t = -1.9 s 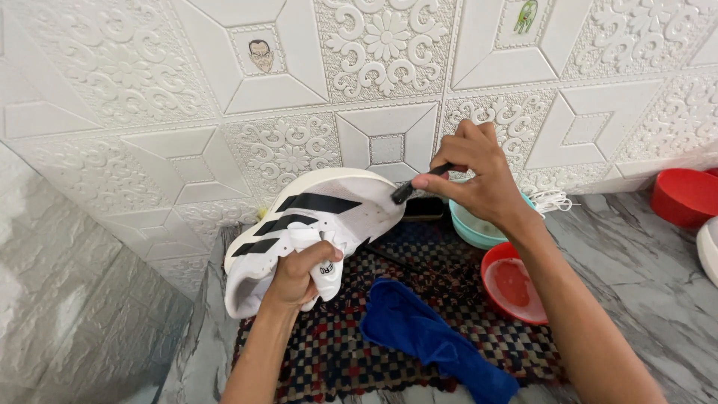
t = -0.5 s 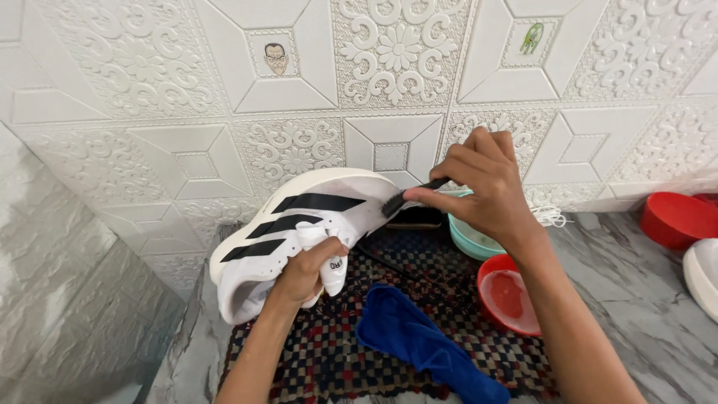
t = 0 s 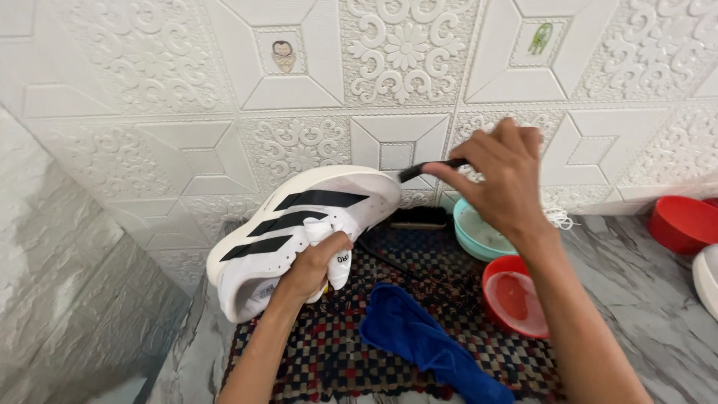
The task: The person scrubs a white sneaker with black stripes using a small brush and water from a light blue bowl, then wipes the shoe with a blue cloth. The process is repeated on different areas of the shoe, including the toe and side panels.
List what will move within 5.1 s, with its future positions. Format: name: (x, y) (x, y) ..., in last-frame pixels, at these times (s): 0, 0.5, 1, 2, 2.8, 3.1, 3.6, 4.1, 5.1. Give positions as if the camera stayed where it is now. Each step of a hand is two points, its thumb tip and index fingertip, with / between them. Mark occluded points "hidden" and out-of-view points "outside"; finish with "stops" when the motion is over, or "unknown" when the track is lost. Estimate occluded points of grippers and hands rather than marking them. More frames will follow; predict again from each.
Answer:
white sneaker with black stripes: (300, 230) (298, 233) (300, 235) (308, 229) (310, 228) (310, 230) (305, 231) (298, 232) (281, 238)
small black toothbrush-style brush: (458, 163) (443, 180) (430, 187) (456, 172) (465, 159) (468, 166) (449, 175) (474, 153) (541, 239)
left hand: (349, 249)/(351, 238) (354, 241)/(355, 239) (356, 241)/(358, 243) (346, 258)/(343, 260) (338, 259)/(338, 263) (331, 264)/(337, 259) (347, 254)/(353, 243) (348, 246)/(352, 243) (354, 233)/(329, 251)
right hand: (423, 170)/(451, 167) (411, 184)/(437, 180) (402, 191)/(423, 184) (426, 182)/(447, 182) (434, 171)/(453, 171) (439, 175)/(459, 176) (419, 183)/(445, 178) (452, 159)/(474, 144) (537, 245)/(540, 233)

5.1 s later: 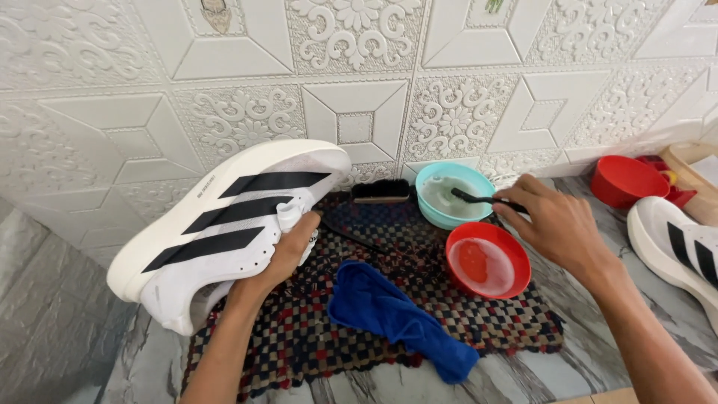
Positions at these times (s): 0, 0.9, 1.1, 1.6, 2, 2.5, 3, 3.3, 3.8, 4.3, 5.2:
white sneaker with black stripes: (230, 222) (241, 219) (252, 216) (258, 218) (263, 217) (269, 217) (270, 216) (270, 219) (273, 216) (274, 221) (251, 233)
small black toothbrush-style brush: (500, 202) (512, 229) (468, 208) (388, 173) (399, 164) (410, 162) (441, 156) (438, 167) (442, 166) (464, 158) (475, 188)
left hand: (312, 210)/(286, 232) (320, 216)/(291, 233) (323, 221)/(298, 233) (333, 219)/(328, 228) (335, 224)/(333, 223) (334, 230)/(333, 226) (333, 227)/(332, 230) (334, 227)/(335, 238) (330, 235)/(317, 246) (338, 237)/(326, 254) (319, 216)/(307, 247)
right hand: (497, 207)/(499, 196) (533, 248)/(518, 221) (486, 220)/(471, 203) (377, 174)/(382, 174) (376, 176)/(386, 173) (381, 173)/(392, 177) (407, 162)/(424, 160) (409, 176)/(423, 170) (412, 176)/(425, 171) (447, 156)/(460, 147) (479, 188)/(475, 185)

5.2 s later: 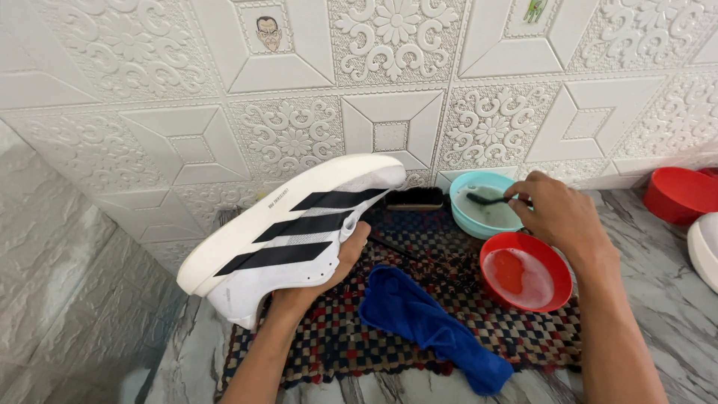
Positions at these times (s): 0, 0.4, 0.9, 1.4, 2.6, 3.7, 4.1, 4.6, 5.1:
white sneaker with black stripes: (289, 233) (289, 225) (289, 220) (299, 230) (313, 230) (298, 227) (276, 223) (281, 225) (299, 217)
small black toothbrush-style brush: (509, 199) (504, 203) (550, 267) (519, 228) (462, 206) (514, 208) (547, 229) (526, 240) (441, 149)
left hand: (353, 220)/(340, 249) (354, 222)/(329, 236) (345, 218)/(332, 226) (369, 237)/(334, 257) (366, 242)/(359, 253) (359, 231)/(336, 247) (333, 214)/(319, 224) (344, 219)/(321, 236) (346, 231)/(347, 212)
right hand: (513, 199)/(509, 196) (507, 198)/(506, 197) (556, 273)/(560, 261) (529, 240)/(511, 219) (438, 213)/(444, 211) (516, 212)/(512, 202) (557, 235)/(559, 220) (537, 252)/(530, 238) (412, 155)/(428, 159)

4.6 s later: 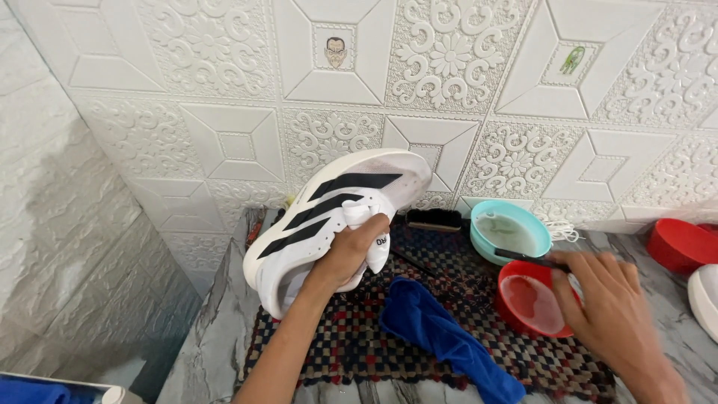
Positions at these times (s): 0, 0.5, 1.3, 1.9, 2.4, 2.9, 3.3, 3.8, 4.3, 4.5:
small black toothbrush-style brush: (550, 264) (504, 166) (487, 169) (492, 162) (491, 164) (491, 165) (480, 173) (485, 168) (469, 171) (511, 150)
left hand: (388, 222)/(368, 235) (377, 237)/(379, 219) (372, 241)/(372, 220) (380, 239)/(380, 224) (388, 239)/(383, 231) (387, 239)/(384, 230) (389, 240)/(388, 234) (389, 234)/(385, 230) (386, 234)/(383, 225) (391, 233)/(391, 235)
right hand: (560, 276)/(553, 262) (463, 171)/(476, 176) (447, 173)/(465, 176) (444, 172)/(468, 173) (441, 174)/(466, 178) (444, 172)/(468, 176) (436, 178)/(461, 184) (440, 171)/(463, 177) (430, 174)/(454, 177) (477, 160)/(505, 148)

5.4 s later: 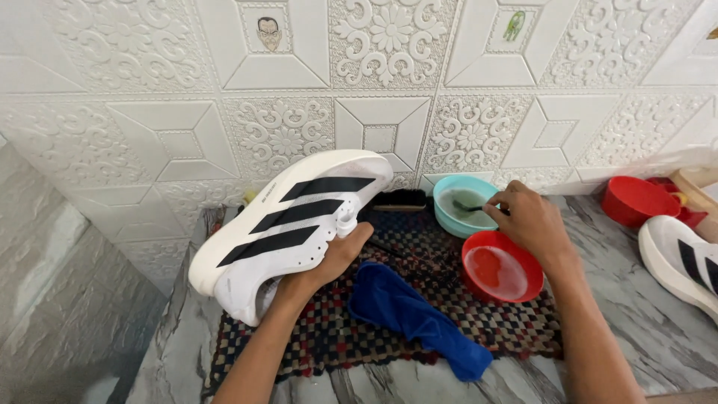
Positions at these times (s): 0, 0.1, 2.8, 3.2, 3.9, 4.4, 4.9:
white sneaker with black stripes: (286, 224) (288, 231) (257, 246) (245, 263) (273, 261) (300, 285) (300, 284)
small black toothbrush-style brush: (489, 206) (490, 210) (552, 271) (533, 267) (539, 229) (455, 211) (450, 201)
left hand: (363, 222)/(336, 245) (364, 226)/(338, 245) (321, 258)/(314, 270) (310, 280)/(305, 274) (322, 290)/(292, 292) (355, 300)/(335, 293) (356, 299)/(325, 306)

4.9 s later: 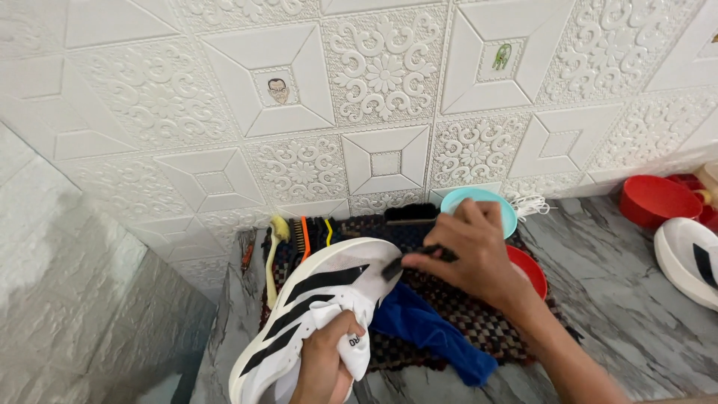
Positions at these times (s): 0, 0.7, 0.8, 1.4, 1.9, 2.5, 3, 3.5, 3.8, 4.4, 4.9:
small black toothbrush-style brush: (430, 250) (434, 243) (419, 262) (432, 247) (432, 243) (468, 213) (435, 246) (496, 201) (497, 208) (528, 265) (506, 252)
left hand: (362, 325)/(336, 333) (360, 320)/(335, 325) (360, 320)/(339, 322) (355, 325)/(332, 326) (358, 327)/(327, 328) (350, 328)/(325, 329) (349, 329)/(324, 336) (335, 327)/(308, 336) (338, 325)/(321, 332) (339, 324)/(318, 329) (354, 333)/(325, 339)
right hand: (405, 258)/(433, 248) (403, 253)/(434, 249) (396, 264)/(424, 257) (401, 267)/(428, 249) (398, 259)/(435, 244) (437, 219)/(456, 216) (409, 256)/(430, 246) (505, 207)/(495, 198) (496, 216)/(492, 208) (530, 276)/(527, 259) (502, 257)/(504, 250)

